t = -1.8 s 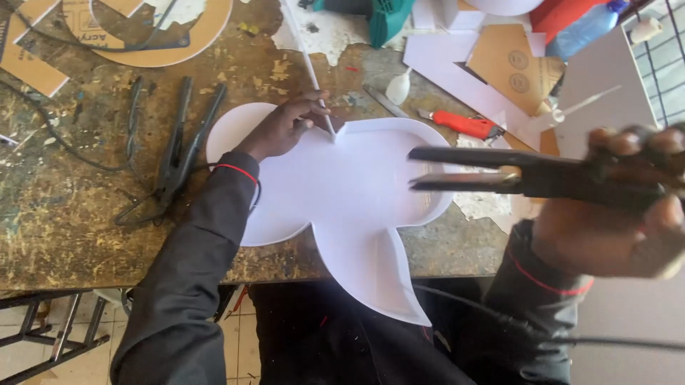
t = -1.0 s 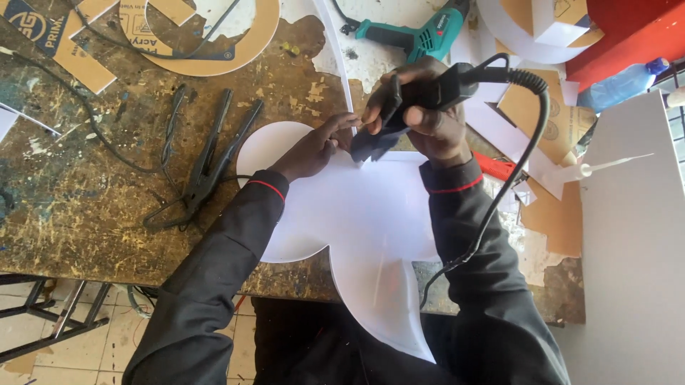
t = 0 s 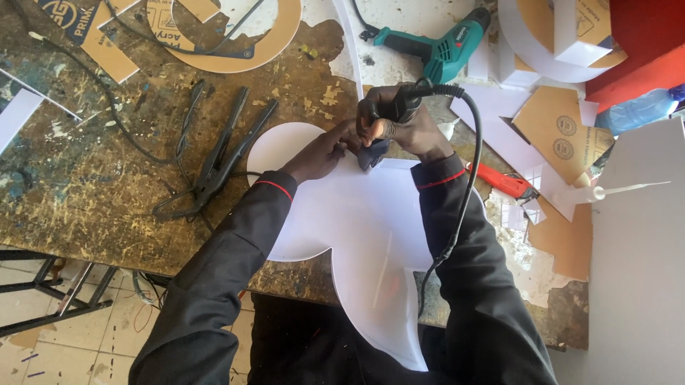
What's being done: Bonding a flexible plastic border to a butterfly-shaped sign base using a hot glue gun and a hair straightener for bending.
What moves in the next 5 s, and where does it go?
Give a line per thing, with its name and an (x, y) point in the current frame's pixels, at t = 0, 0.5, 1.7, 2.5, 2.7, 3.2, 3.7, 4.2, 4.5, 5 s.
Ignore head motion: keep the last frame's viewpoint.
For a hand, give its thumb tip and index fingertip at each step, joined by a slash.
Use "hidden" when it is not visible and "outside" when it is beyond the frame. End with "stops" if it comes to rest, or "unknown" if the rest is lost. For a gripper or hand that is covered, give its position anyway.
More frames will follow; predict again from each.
left hand: (343, 144)/(363, 119) (351, 144)/(367, 119) (350, 147)/(365, 122) (360, 155)/(368, 121) (359, 157)/(368, 120) (344, 149)/(361, 121) (353, 148)/(368, 119) stops
right hand: (366, 134)/(361, 128) (358, 128)/(375, 126) (365, 130)/(377, 136) (371, 134)/(381, 137) (371, 133)/(383, 138) (368, 133)/(380, 137) (367, 134)/(378, 139) (370, 130)/(384, 138) (369, 130)/(381, 137) (368, 129)/(360, 95)

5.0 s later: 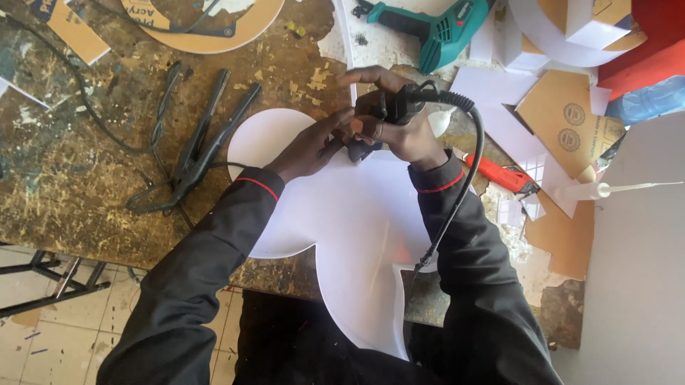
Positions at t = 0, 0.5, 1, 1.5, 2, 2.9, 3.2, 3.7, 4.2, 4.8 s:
black hair straightener with wide plates: (385, 112) (384, 110) (386, 111) (389, 111) (391, 111) (391, 113) (386, 117) (391, 135) stops
white butterfly-shaped sign base: (349, 209) (349, 209) (349, 209) (349, 209) (349, 209) (349, 209) (345, 218) (354, 224) stops
long white plastic border strip: (349, 59) (349, 53) (349, 58) (351, 48) (351, 51) (334, 77) stops
left hand: (343, 140)/(353, 108) (344, 137)/(354, 106) (346, 138)/(356, 107) (344, 139)/(356, 107) (341, 138)/(356, 106) (325, 242)/(341, 206) (328, 279)/(337, 260) (353, 299)/(346, 287) (267, 259)/(254, 246) (229, 220)/(226, 226)
right hand: (350, 121)/(341, 82) (351, 121)/(349, 100) (352, 122)/(355, 109) (353, 125)/(356, 112) (352, 124)/(357, 113) (355, 125)/(360, 113) (351, 121)/(363, 113) (357, 148)/(364, 137) (359, 144)/(368, 132) (362, 139)/(376, 131)

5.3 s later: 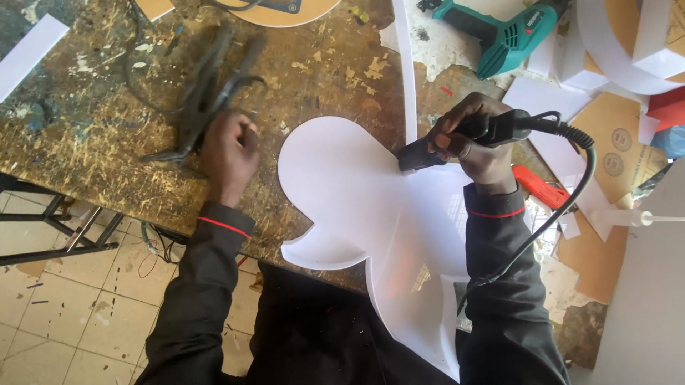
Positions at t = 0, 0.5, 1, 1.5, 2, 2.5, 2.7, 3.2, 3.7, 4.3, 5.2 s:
black hair straightener with wide plates: (471, 133) (467, 141) (467, 160) (473, 146) (465, 153) (470, 145) (468, 156) (468, 159) (490, 141) (600, 246) (529, 235)
slim black hair straightener: (209, 96) (180, 88) stops
long white plastic border strip: (408, 70) (408, 70) (418, 56) (415, 53) (412, 58) (407, 53) (406, 53) (406, 56) (403, 49) (381, 63) (398, 89)
left hand: (253, 125)/(249, 127) (382, 130)/(409, 119) (419, 120)/(427, 125) (418, 119)/(426, 126) (416, 115)/(423, 123) (412, 113)/(409, 125) (413, 116)/(410, 125) (413, 116)/(408, 125) (419, 129)/(412, 124) (409, 134)/(401, 133) (406, 176)/(411, 170)
right hand: (435, 139)/(443, 131) (429, 143)/(440, 132) (436, 136)/(443, 125) (455, 127)/(453, 113) (443, 136)/(444, 121) (441, 136)/(447, 124) (433, 150)/(442, 140) (435, 150)/(453, 149) (489, 133)/(480, 116) (559, 212)/(570, 200) (507, 215)/(518, 204)

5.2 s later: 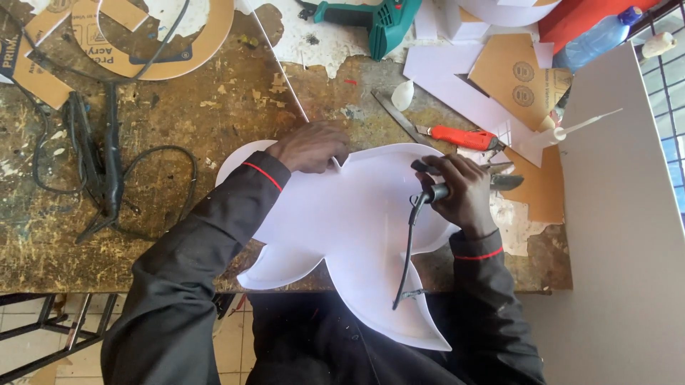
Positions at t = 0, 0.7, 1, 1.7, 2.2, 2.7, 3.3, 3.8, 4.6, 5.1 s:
black hair straightener with wide plates: (455, 184) (477, 155) (506, 195) stops
white butterfly-shaped sign base: (337, 214) (337, 214) (337, 214) (342, 211) (357, 173) (356, 186) (361, 177) (359, 177) (350, 190) (349, 194)
long white plastic border strip: (293, 94) (283, 81) (276, 80) (296, 90) (291, 83) (283, 78) (291, 83) (293, 80) (282, 86) (283, 87)
left hand: (336, 169)/(339, 162) (323, 143)/(323, 139) (320, 143)/(320, 140) (339, 147)/(341, 147) (347, 145)/(341, 143) (336, 138)/(339, 138) (350, 128)/(348, 134) (349, 120)/(347, 132) (347, 132)/(344, 143) (347, 132)/(346, 143)
right hand: (419, 173)/(422, 160) (454, 159)/(494, 128) (429, 198)/(435, 180) (424, 231)/(426, 227) (382, 169)/(388, 159) (379, 158)/(388, 149) (378, 142)/(377, 144) (379, 138)/(376, 140) (364, 161)/(368, 113) (365, 157)/(364, 112)

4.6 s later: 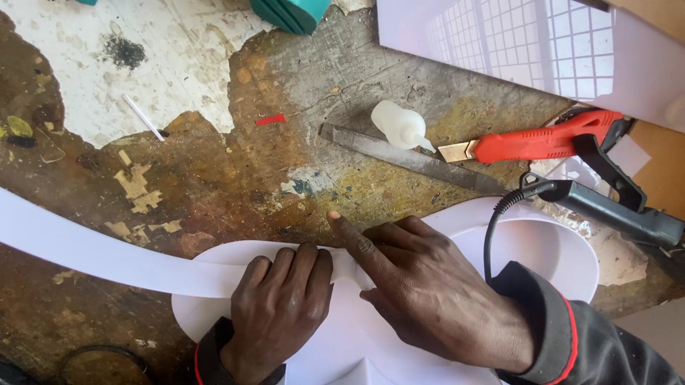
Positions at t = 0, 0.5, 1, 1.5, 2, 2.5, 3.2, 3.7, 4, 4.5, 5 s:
black hair straightener with wide plates: (621, 214) (621, 214) (621, 214) (621, 214) (603, 167) outside outside outside outside (421, 324) outside
white butterfly-shaped sign base: (359, 332) (358, 333) (357, 331) (355, 317) stops
long white plastic border strip: (139, 267) (140, 269) (143, 225) (108, 265) (67, 286) (62, 268) (44, 242) (51, 252) (72, 257) (87, 246) (109, 230)
left hand: (313, 257)/(316, 268) (313, 259)/(320, 261) (290, 263)/(296, 255) (289, 268)/(303, 254) (286, 274)/(297, 269) (291, 276)/(297, 266) (268, 264)/(278, 252) (266, 272)/(276, 262) (261, 282)/(273, 258) (239, 274)/(269, 262) (248, 258)/(271, 260)
right hand: (363, 293)/(336, 219) (363, 291)/(327, 222) (357, 290)/(372, 247) (432, 311)/(444, 263) (562, 222)/(605, 181) unknown

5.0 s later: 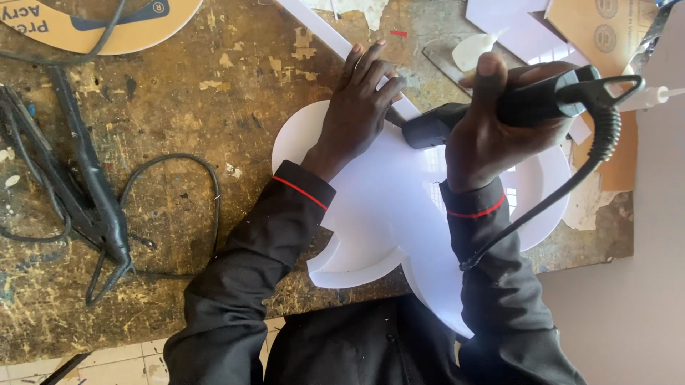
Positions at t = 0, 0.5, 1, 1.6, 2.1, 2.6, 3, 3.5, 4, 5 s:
black hair straightener with wide plates: (503, 109) (504, 105) (503, 95) (488, 102) (478, 95) (470, 93) (468, 91) (462, 89) (463, 91) (467, 97)
long white plastic border strip: (321, 29) (331, 38) (325, 34) (306, 17) (298, 11) outside outside outside outside outside
left hand: (382, 87)/(398, 89) (379, 90)/(401, 90) (398, 94)/(399, 91) (398, 95)/(401, 87) (394, 96)/(387, 91) (399, 94)/(398, 89) (401, 92)/(397, 84) (401, 95)/(398, 88) stops
right hand: (494, 52)/(510, 85) (504, 68)/(558, 59) (491, 74)/(523, 79) (495, 80)/(534, 79) (484, 65)/(533, 60) (482, 56)/(523, 55) (482, 53)/(525, 51) (473, 64)/(511, 62) (478, 66)/(517, 64) (478, 67)/(517, 64)

